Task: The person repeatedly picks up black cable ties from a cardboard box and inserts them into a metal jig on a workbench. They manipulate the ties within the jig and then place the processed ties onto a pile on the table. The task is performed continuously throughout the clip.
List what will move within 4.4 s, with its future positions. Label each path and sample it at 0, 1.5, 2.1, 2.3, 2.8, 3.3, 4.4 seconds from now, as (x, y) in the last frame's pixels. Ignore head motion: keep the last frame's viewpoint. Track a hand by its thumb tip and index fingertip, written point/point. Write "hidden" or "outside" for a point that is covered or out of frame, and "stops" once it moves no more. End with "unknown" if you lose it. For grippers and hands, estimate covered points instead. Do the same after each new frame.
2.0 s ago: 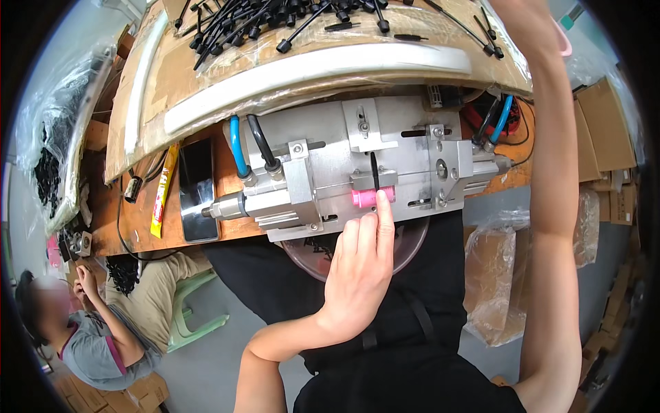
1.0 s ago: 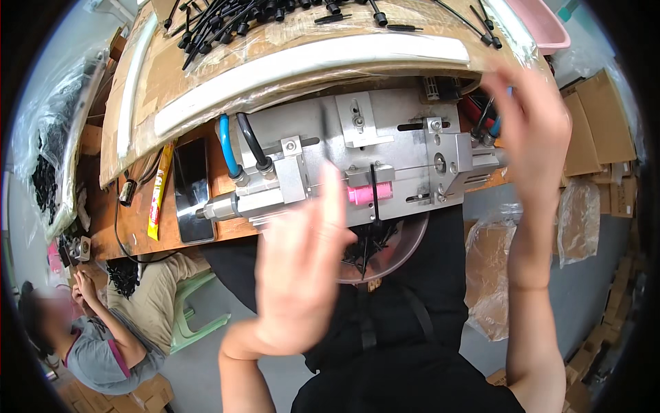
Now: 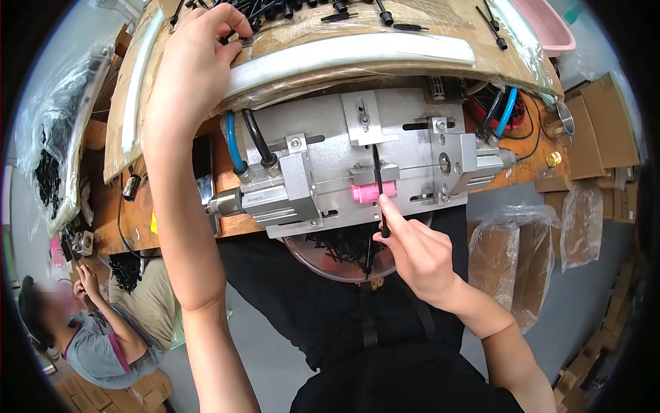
black cable tie: (235, 29) (371, 164) hidden hidden hidden hidden hidden
black cable tie: hidden (439, 187) (383, 183) (375, 196) hidden hidden hidden
black cable tie: hidden hidden (262, 39) (359, 175) (376, 177) hidden hidden
black cable tie: hidden hidden hidden hidden hidden (249, 11) (374, 177)
black cable tie: hidden hidden hidden hidden hidden outside (526, 92)
left hand: (230, 46)/(238, 29) (346, 212)/(362, 159) (254, 112)/(260, 27) (353, 240)/(360, 183) (369, 225)/(384, 174) (235, 40)/(244, 25) (371, 238)/(373, 184)
right hand: (387, 232)/(384, 196) (437, 210)/(450, 171) (393, 232)/(392, 186) (448, 157)/(450, 130) (492, 110)/(488, 91) (423, 1)/outside (488, 165)/(501, 134)

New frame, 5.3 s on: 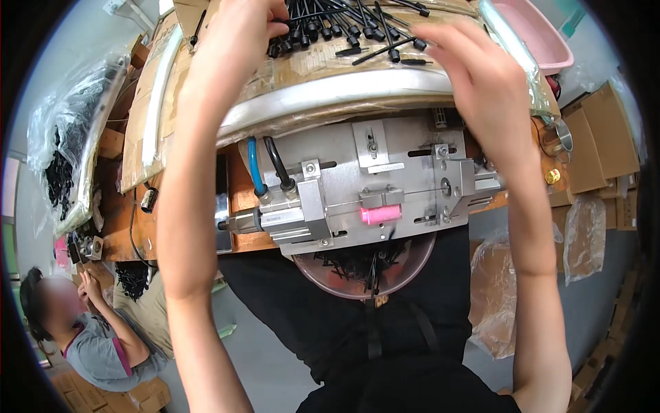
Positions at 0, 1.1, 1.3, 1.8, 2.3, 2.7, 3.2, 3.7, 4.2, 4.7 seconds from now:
black cable tie: (304, 17) (382, 200) (386, 206) hidden hidden hidden hidden hidden hidden hidden
black cable tie: (387, 50) (537, 93) (422, 210) (383, 206) (381, 226) hidden hidden hidden hidden hidden
black cable tie: hidden hidden hidden (274, 46) (332, 135) (383, 200) (380, 234) hidden hidden hidden
black cable tie: hidden hidden hidden hidden hidden (526, 32) (386, 207) (382, 206) hidden hidden
black cable tie: hidden hidden hidden hidden hidden hidden hidden hidden (377, 203) (380, 189)
left hand: (273, 26)/(274, 12) (378, 252)/(386, 209) (343, 181)/(363, 133) (268, 57)/(274, 43) (335, 221)/(333, 159) (376, 254)/(385, 207) (309, 32)/(302, 16) (280, 1)/outside (372, 259)/(379, 213) (371, 235)/(382, 182)
right hand: (434, 57)/(420, 34) (507, 162)/(518, 136) (415, 250)/(426, 208) (391, 253)/(381, 212) (381, 14)/(366, 5) (517, 73)/(512, 46) (394, 253)/(387, 217) (449, 97)/(449, 66) outside (418, 248)/(426, 208)

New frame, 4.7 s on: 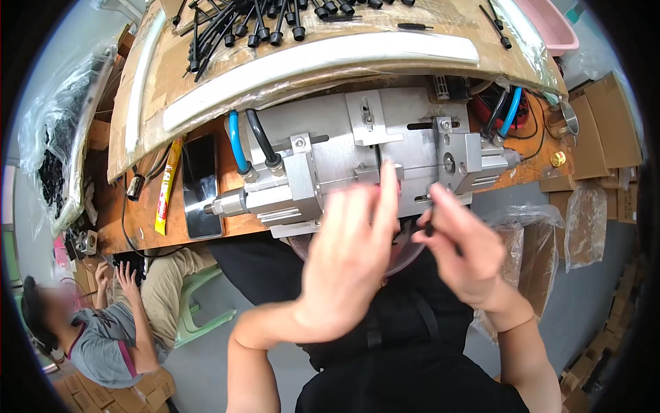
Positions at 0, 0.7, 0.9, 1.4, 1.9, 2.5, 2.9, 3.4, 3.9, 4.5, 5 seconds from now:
black cable tie: (435, 176) (386, 197) hidden hidden hidden hidden hidden hidden hidden hidden hidden
black cable tie: hidden hidden outside (380, 179) (391, 186) hidden hidden hidden hidden hidden hidden
black cable tie: hidden hidden outside (381, 75) (412, 187) (383, 191) hidden hidden hidden hidden hidden
black cable tie: hidden hidden hidden hidden hidden (319, 125) (377, 177) (385, 205) hidden hidden hidden
left hand: (370, 216)/(382, 157) (268, 21)/(284, 12) (226, 8)/outside (378, 236)/(385, 191) (298, 116)/(305, 78) (334, 212)/(335, 147) (372, 237)/(380, 186) (402, 267)/(423, 225) (310, 187)/(321, 152) (383, 196)/(362, 148) (377, 203)/(362, 166)
right hand: (422, 230)/(432, 187) (415, 58)/(399, 33) outside unknown

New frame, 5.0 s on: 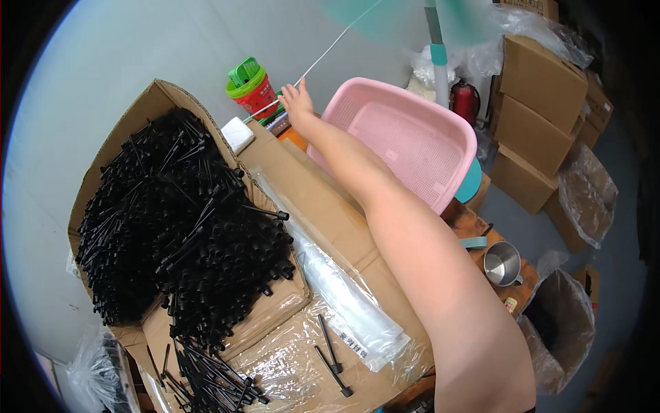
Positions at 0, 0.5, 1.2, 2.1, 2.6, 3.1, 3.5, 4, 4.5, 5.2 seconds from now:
black cable tie: hidden hidden hidden hidden (234, 384) outside outside outside hidden hidden
black cable tie: hidden hidden hidden (233, 412) (250, 375) (244, 398) outside outside outside hidden
left hand: outside outside outside outside (244, 393)/(231, 384) outside outside outside outside outside
right hand: (292, 112)/(281, 95) (295, 119)/(294, 109) (291, 107)/(292, 107) (295, 400)/(270, 401) (270, 352)/(259, 349) (283, 371)/(259, 354) outside outside outside (271, 345)/(268, 337)

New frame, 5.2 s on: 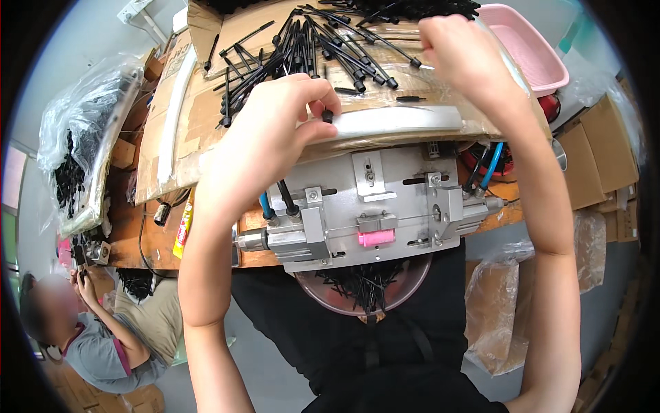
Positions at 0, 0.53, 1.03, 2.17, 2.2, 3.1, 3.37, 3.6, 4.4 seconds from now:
black cable tie: (326, 91) (380, 224) (378, 224) hidden hidden hidden hidden hidden hidden
black cable tie: hidden (492, 68) (426, 219) hidden hidden hidden hidden hidden hidden
black cable tie: hidden hidden hidden (335, 79) (339, 85) (378, 220) (376, 212) (376, 254) hidden
black cable tie: hidden hidden hidden (385, 71) (383, 71) (527, 112) (430, 223) (379, 235) hidden
black cable tie: hidden hidden hidden hidden hidden (323, 81) (323, 81) (332, 115) (359, 228)
left hand: (325, 123)/(326, 108) (373, 276)/(380, 234) (373, 278)/(375, 234) (327, 90)/(326, 80) (329, 93)/(327, 82) (381, 271)/(383, 227) (368, 252)/(374, 203) (336, 96)/(328, 78) (361, 280)/(360, 241)
right hand: (428, 47)/(432, 40) (500, 70)/(481, 54) (414, 261)/(424, 224) (405, 70)/(407, 59) (409, 70)/(409, 60) (516, 176)/(517, 157) (413, 266)/(426, 229) (382, 276)/(383, 238) (392, 52)/(392, 52)

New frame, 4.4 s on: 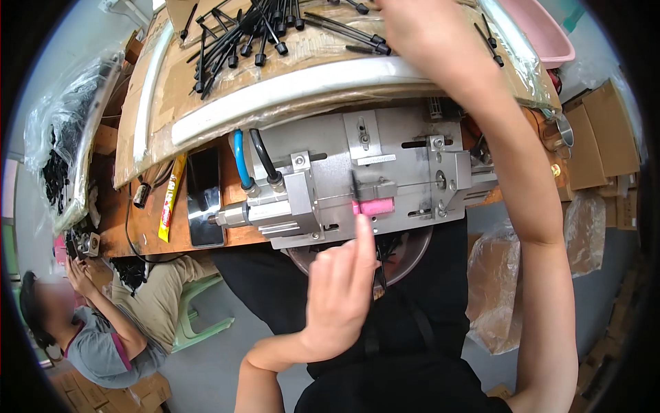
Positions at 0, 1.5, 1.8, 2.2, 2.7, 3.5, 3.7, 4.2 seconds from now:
black cable tie: hidden hidden hidden hidden hidden (292, 31) (356, 190) (378, 190)
black cable tie: hidden hidden hidden hidden hidden hidden (544, 45) (558, 118)
short black plastic piece: (360, 49) (360, 49) (360, 49) (358, 42) (402, 35) (466, 33) stops
left hand: (360, 255)/(358, 211) (350, 6)/outside (265, 38)/(283, 25) (318, 14)/(327, 9) (387, 40)/(370, 30) (273, 113)/(280, 81) (358, 260)/(363, 212) (374, 247)/(381, 203)
right hand: (393, 5)/(393, 7) (435, 50)/(440, 38) (405, 48)/(411, 38) (388, 45)/(386, 34) (431, 18)/(446, 16) outside (553, 46)/(530, 25) (513, 189)/(530, 148)

